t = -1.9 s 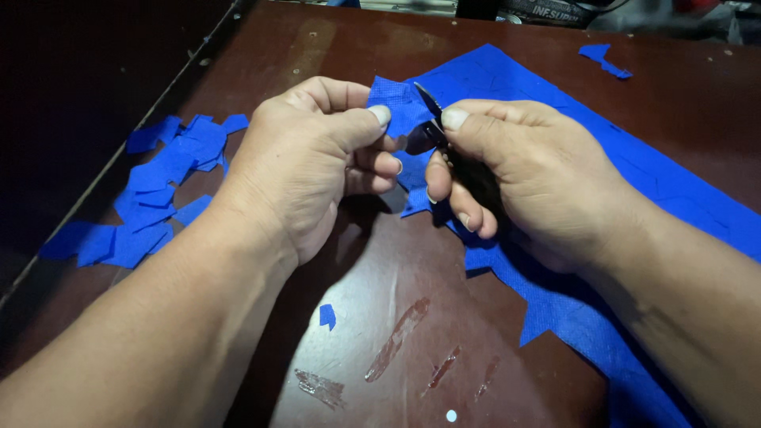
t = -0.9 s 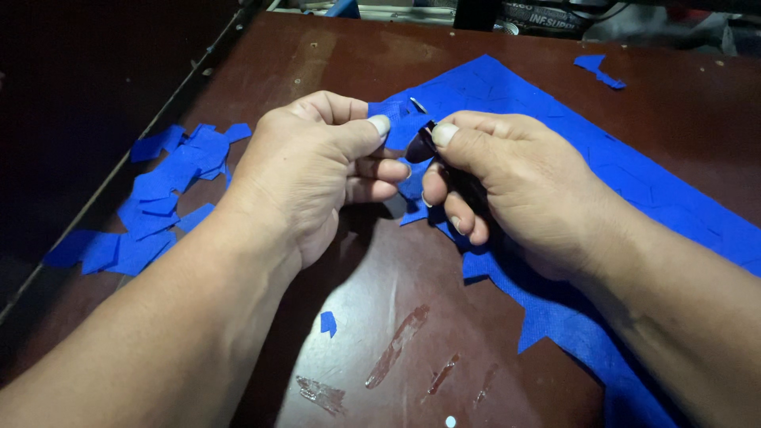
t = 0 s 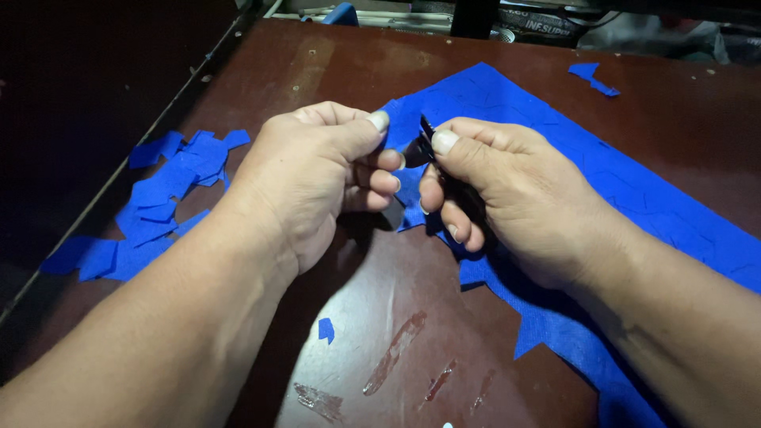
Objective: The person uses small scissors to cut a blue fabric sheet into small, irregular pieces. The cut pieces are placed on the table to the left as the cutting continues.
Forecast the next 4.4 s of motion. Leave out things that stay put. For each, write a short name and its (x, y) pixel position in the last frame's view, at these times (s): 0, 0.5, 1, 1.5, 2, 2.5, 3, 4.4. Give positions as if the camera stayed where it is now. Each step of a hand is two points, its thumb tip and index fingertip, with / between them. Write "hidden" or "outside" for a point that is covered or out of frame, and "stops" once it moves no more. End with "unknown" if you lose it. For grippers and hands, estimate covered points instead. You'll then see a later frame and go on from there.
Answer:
small black scissors: (442, 163) (437, 161) (447, 151) (465, 151) (460, 161) (443, 155) (450, 154) (435, 159)
small blue fabric piece: hidden hidden hidden hidden (370, 114) (346, 115) (355, 107) (258, 187)
left hand: (389, 120)/(378, 137) (403, 130)/(393, 143) (389, 136)/(383, 134) (391, 131)/(384, 133) (378, 132)/(373, 130) (374, 136)/(360, 121) (371, 133)/(356, 113) (237, 177)/(232, 161)
right hand: (434, 135)/(429, 184) (429, 134)/(416, 179) (440, 120)/(434, 183) (461, 107)/(420, 126) (445, 128)/(415, 131) (438, 137)/(407, 150) (443, 131)/(413, 143) (433, 141)/(403, 157)

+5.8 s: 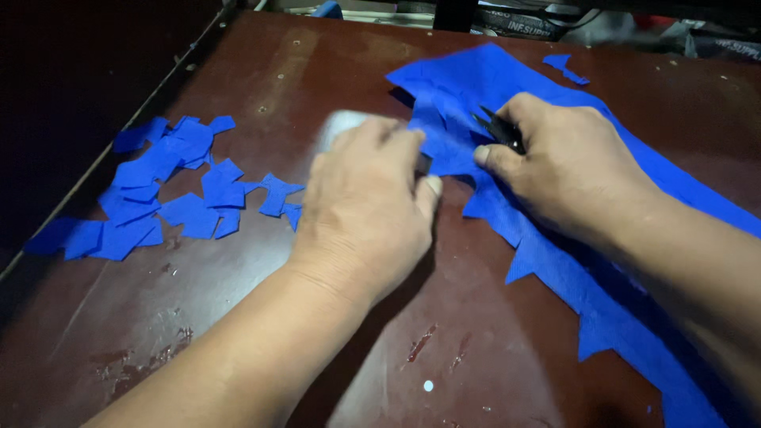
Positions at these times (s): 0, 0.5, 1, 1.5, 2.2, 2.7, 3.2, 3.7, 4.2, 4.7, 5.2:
small black scissors: (502, 131) (532, 119) (513, 109) (504, 115) (509, 117) (506, 132) (510, 125) (508, 126) (514, 124) (515, 127) (518, 177)
large blue fabric sheet: (571, 238) (574, 231) (584, 217) (575, 177) (579, 178) (576, 164) (546, 155) (546, 155) (546, 155) (553, 154) (564, 162)
left hand: (433, 180)/(419, 152) (436, 109)/(413, 92) (390, 96)/(375, 108) (400, 108)/(381, 114) (400, 130)/(380, 138) (367, 145)/(377, 160) (311, 65)/(325, 105) (300, 180)/(320, 207) (385, 145)/(341, 166) (404, 135)/(390, 144) (413, 129)/(397, 134)
right hand: (482, 152)/(503, 134) (490, 137)/(497, 108) (517, 97)/(490, 101) (507, 124)/(487, 119) (506, 123)/(492, 133) (501, 143)/(498, 152) (505, 138)/(505, 133) (504, 139)/(511, 133) (512, 139)/(509, 137) (510, 140)/(508, 139) (515, 152)/(478, 155)

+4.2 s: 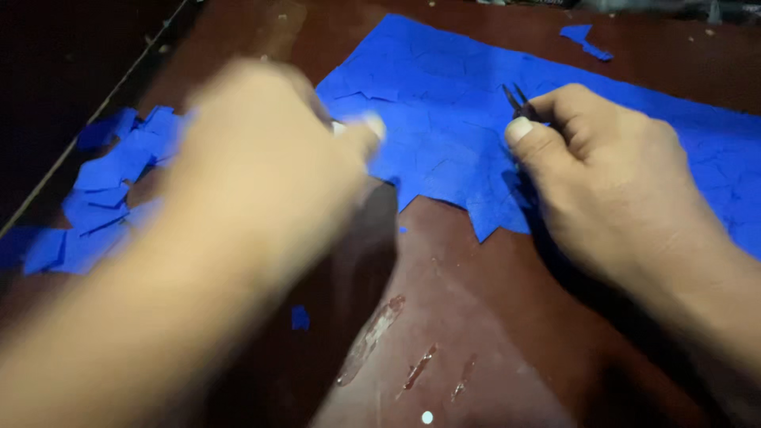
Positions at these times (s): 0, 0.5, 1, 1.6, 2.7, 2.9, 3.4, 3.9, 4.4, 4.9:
small black scissors: (523, 109) (525, 113) (528, 174) (469, 226) (464, 223) (463, 222) (459, 226) (460, 226) (457, 218) (456, 216)
large blue fabric sheet: (565, 149) (569, 146) (582, 156) (564, 162) (567, 168) (567, 167) stops
left hand: (379, 133)/(331, 157) (397, 124)/(382, 135) (408, 117)/(388, 124) (413, 121)/(367, 114) (421, 132)/(375, 135) (423, 132)/(380, 134) (420, 131)/(373, 130) (420, 130)/(373, 136) (423, 133)/(375, 129) (410, 125)/(382, 135)
right hand: (521, 127)/(518, 124) (519, 129)/(516, 127) (526, 146)/(481, 148) (448, 162)/(422, 192) (445, 168)/(431, 198) (443, 163)/(427, 191) (441, 173)/(426, 189) (439, 173)/(433, 211) (439, 154)/(425, 186) (436, 159)/(428, 191)

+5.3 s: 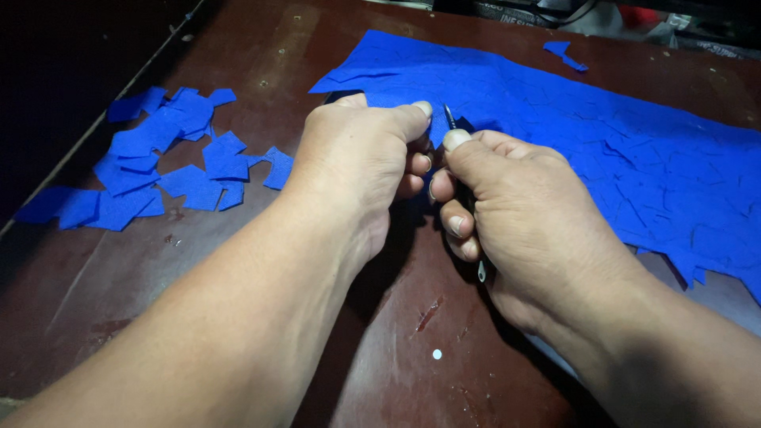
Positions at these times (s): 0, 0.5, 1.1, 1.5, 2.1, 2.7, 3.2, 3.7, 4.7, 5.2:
small black scissors: (464, 190) (464, 189) (463, 176) (464, 174) (463, 173) (460, 175) (519, 72) (511, 129) (474, 165) (464, 158)
large blue fabric sheet: (556, 145) (555, 147) (550, 143) (548, 142) (547, 142) (544, 141) (554, 137) (561, 206) (540, 209) (536, 206)
left hand: (427, 106)/(399, 119) (426, 106)/(400, 119) (433, 108)/(413, 124) (431, 124)/(420, 131) (434, 129)/(422, 134) (431, 132)/(427, 134) (411, 124)/(402, 117) (396, 124)/(393, 121) (389, 79)/(370, 88) (391, 85)/(376, 88)
right hand: (449, 135)/(444, 164) (446, 135)/(446, 166) (448, 117)/(444, 149) (449, 118)/(446, 150) (444, 116)/(443, 143) (442, 127)/(444, 144) (513, 50)/(492, 80) (510, 121)/(488, 144) (453, 123)/(426, 168) (443, 117)/(421, 156)

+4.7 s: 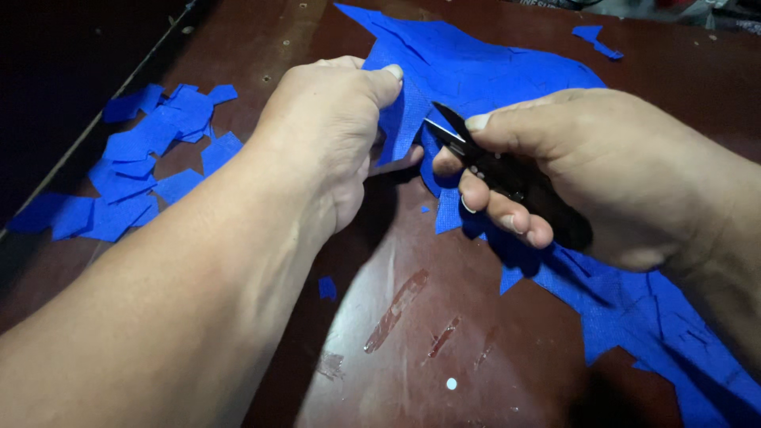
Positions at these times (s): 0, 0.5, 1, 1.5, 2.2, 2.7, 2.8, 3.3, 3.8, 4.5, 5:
small black scissors: (497, 170) (485, 161) (482, 159) (475, 156) (469, 149) (470, 149) (467, 146) (460, 142) stops
large blue fabric sheet: (571, 220) (566, 216) (565, 221) (557, 218) (561, 213) (561, 213) (558, 211) (553, 208) stops
left hand: (403, 73)/(381, 84) (405, 79)/(388, 83) (415, 91)/(400, 93) (411, 88)/(398, 88) (392, 63)/(378, 86) (397, 60)/(384, 85) (397, 61)/(383, 86) (414, 94)/(382, 91) (415, 89)/(389, 85) (414, 90)/(392, 85) (413, 94)/(397, 85)
right hand: (473, 122)/(443, 173) (463, 116)/(437, 159) (461, 115)/(440, 156) (451, 119)/(438, 152) (448, 121)/(437, 152) (449, 118)/(433, 154) (448, 118)/(436, 149) (441, 114)/(445, 145) (438, 110)/(451, 148) (437, 109)/(448, 144) (435, 106)/(447, 139)

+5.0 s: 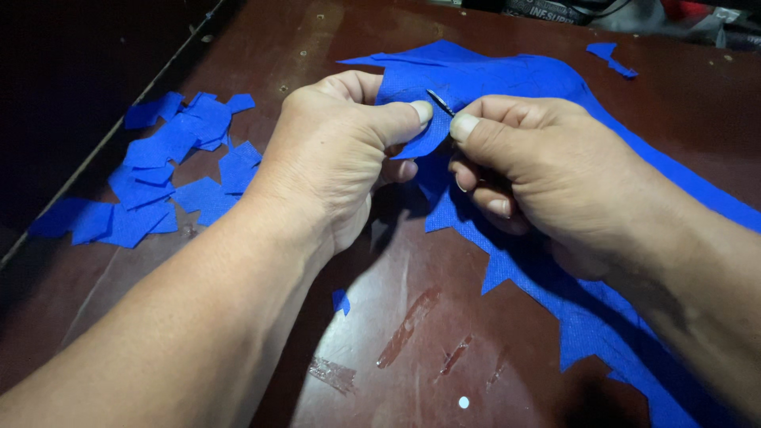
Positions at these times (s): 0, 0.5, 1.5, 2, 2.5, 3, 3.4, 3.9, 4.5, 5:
small black scissors: (471, 155) (466, 148) (493, 158) (496, 79) (501, 132) (502, 137) (507, 139) (498, 120) (488, 127) (493, 121)
large blue fabric sheet: (566, 226) (562, 222) (576, 228) (573, 247) (568, 249) (583, 243) (587, 239) (577, 241) (569, 238) (573, 234)
left hand: (430, 109)/(415, 99) (435, 116)/(419, 101) (418, 100)/(410, 98) (416, 107)/(411, 111) (415, 123)/(424, 107) (409, 113)/(425, 95) (408, 105)/(415, 103) (409, 100)/(409, 93) (426, 104)/(415, 99) (420, 119)/(410, 81)
right hand: (452, 121)/(463, 154) (447, 117)/(455, 148) (478, 117)/(458, 146) (487, 45)/(461, 78) (482, 95)/(468, 125) (470, 113)/(456, 149) (475, 111)/(457, 155) (477, 93)/(454, 132) (461, 102)/(471, 134) (469, 88)/(457, 121)

